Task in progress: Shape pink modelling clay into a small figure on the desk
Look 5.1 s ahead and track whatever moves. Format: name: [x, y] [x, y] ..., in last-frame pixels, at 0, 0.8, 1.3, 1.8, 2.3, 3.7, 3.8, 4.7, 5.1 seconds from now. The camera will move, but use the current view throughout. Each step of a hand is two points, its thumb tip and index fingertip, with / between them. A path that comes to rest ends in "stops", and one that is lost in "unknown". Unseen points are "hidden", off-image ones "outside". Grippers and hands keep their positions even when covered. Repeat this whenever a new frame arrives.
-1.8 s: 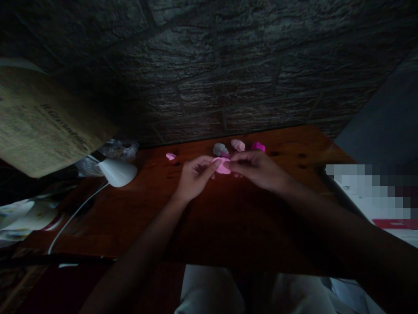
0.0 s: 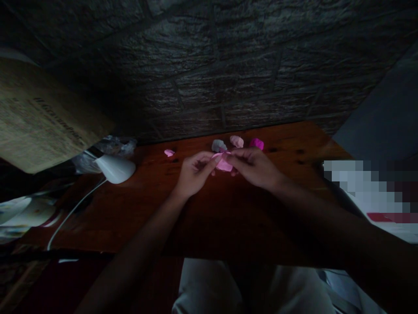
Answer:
pink clay piece: [223, 161] [219, 160] [220, 159] [223, 161] [223, 164] [222, 162] [223, 161] [211, 157] [223, 151]
left hand: [220, 160]/[220, 164] [219, 158]/[218, 162] [218, 158]/[218, 162] [222, 162]/[222, 166] [224, 163]/[226, 165] [226, 167]/[226, 161] [226, 168]/[225, 161] [216, 156]/[218, 163] [223, 163]/[223, 161]
right hand: [220, 159]/[223, 170] [218, 166]/[219, 165] [220, 166]/[220, 167] [222, 158]/[224, 169] [223, 160]/[228, 173] [221, 159]/[221, 157] [221, 161]/[221, 158] [229, 143]/[229, 155] [227, 155]/[222, 154]

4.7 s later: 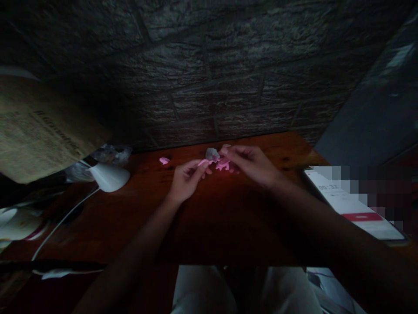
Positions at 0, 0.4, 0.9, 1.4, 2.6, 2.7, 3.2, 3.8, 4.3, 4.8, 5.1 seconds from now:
pink clay piece: [205, 162] [216, 157] [239, 128] [236, 134] [230, 148] [229, 156] [235, 149] [238, 157] [237, 167] [237, 161] [237, 156]
pink clay figure: [223, 166] [223, 166] [227, 159] [220, 161] [207, 151] [206, 152] [208, 154] [211, 163] [211, 166] stops
left hand: [209, 162]/[211, 168] [216, 168]/[216, 166] [227, 163]/[229, 144] [220, 165]/[217, 148] [202, 147]/[204, 145] [201, 148]/[203, 146] [205, 150]/[207, 147] [212, 166]/[212, 156] [211, 167]/[213, 157] [213, 170]/[212, 161] [213, 175]/[214, 159]
right hand: [220, 150]/[221, 161] [219, 161]/[215, 160] [241, 130]/[244, 139] [238, 133]/[238, 142] [230, 153]/[227, 148] [229, 161]/[225, 152] [225, 149]/[227, 155] [232, 161]/[229, 165] [231, 171]/[225, 166] [228, 164]/[228, 166] [223, 157]/[229, 164]

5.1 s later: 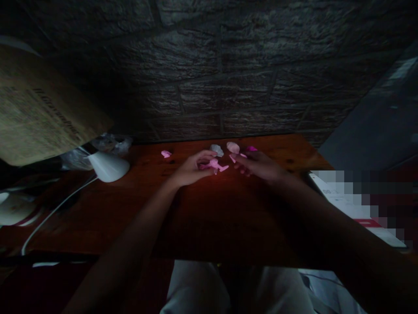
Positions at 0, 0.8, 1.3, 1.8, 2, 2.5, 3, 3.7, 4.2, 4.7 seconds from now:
pink clay piece: [242, 156] [236, 160] [232, 160] [242, 152] [238, 150] [238, 155] [241, 154] [240, 159] stops
small pink clay head: [233, 157] [224, 159] [217, 157] [209, 148] [216, 149] [216, 157] [211, 153] [214, 158] stops
left hand: [216, 174]/[218, 158] [207, 154]/[208, 146] [220, 159]/[221, 157] [206, 149]/[210, 143] [214, 157]/[215, 148] [217, 159]/[217, 151] [215, 158]/[214, 149] [216, 163]/[216, 154] stops
right hand: [228, 157]/[233, 164] [228, 164]/[227, 157] [218, 167]/[220, 157] [226, 152]/[227, 153] [224, 152]/[230, 159] [219, 153]/[219, 154] [224, 151]/[221, 155] [225, 157]/[223, 163] stops

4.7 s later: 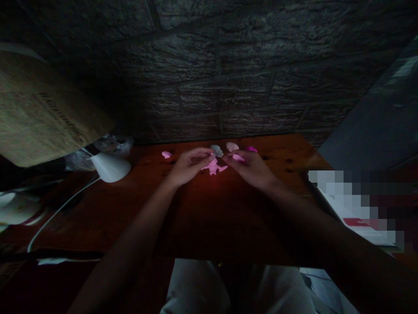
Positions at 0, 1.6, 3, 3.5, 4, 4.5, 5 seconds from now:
pink clay piece: [238, 158] hidden hidden hidden [245, 147] [242, 145] [239, 150]
left hand: [214, 160]/[216, 154] [216, 176]/[216, 168] [215, 176]/[215, 170] [209, 181]/[213, 165] [195, 147]/[195, 147] [186, 137]/[196, 147] [193, 141]/[201, 152]
right hand: [223, 158]/[220, 161] [219, 153]/[217, 159] [214, 157]/[213, 156] [230, 154]/[232, 152] [234, 145]/[234, 149] [235, 150]/[235, 148] [234, 148]/[232, 146]

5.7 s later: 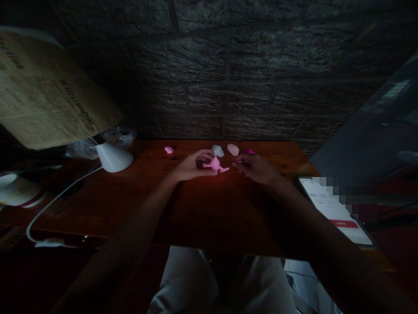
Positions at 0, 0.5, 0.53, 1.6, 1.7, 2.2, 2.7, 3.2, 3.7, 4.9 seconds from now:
pink clay piece: [238, 160] [238, 157] [237, 157] hidden hidden [241, 148] [244, 146] [241, 149] [241, 147] [226, 157]
left hand: [214, 173]/[215, 153] [212, 178]/[216, 155] [211, 177]/[216, 154] [197, 138]/[205, 145] [192, 135]/[202, 144] [182, 132]/[190, 138] [216, 174]/[216, 144] [215, 169]/[217, 153] [214, 166]/[215, 150] [227, 161]/[229, 154]
right hand: [233, 163]/[233, 165] [235, 160]/[232, 163] [235, 160]/[232, 163] [236, 159]/[231, 159] [237, 159]/[233, 155] [235, 146]/[238, 155] [237, 145]/[235, 144] [235, 150]/[233, 146] [232, 152]/[232, 147] [226, 152]/[220, 157]

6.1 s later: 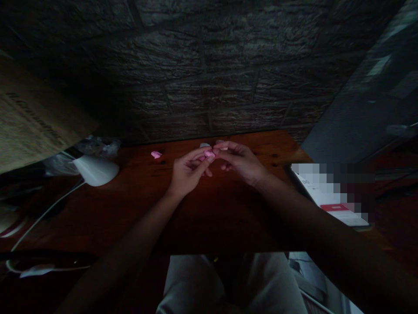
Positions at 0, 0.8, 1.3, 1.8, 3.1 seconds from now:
pink clay piece: [209, 154] [209, 153] [193, 145] [182, 140] [180, 140]
pink clay figure: hidden hidden [203, 177] [203, 177] [207, 162]
left hand: [214, 160]/[213, 150] [212, 163]/[213, 149] [199, 148]/[197, 143] [189, 143]/[187, 143] [187, 143]/[185, 143]
right hand: [212, 152]/[212, 151] [208, 153]/[209, 158] [216, 145]/[215, 148] [214, 174]/[196, 170] [212, 165]/[209, 167]

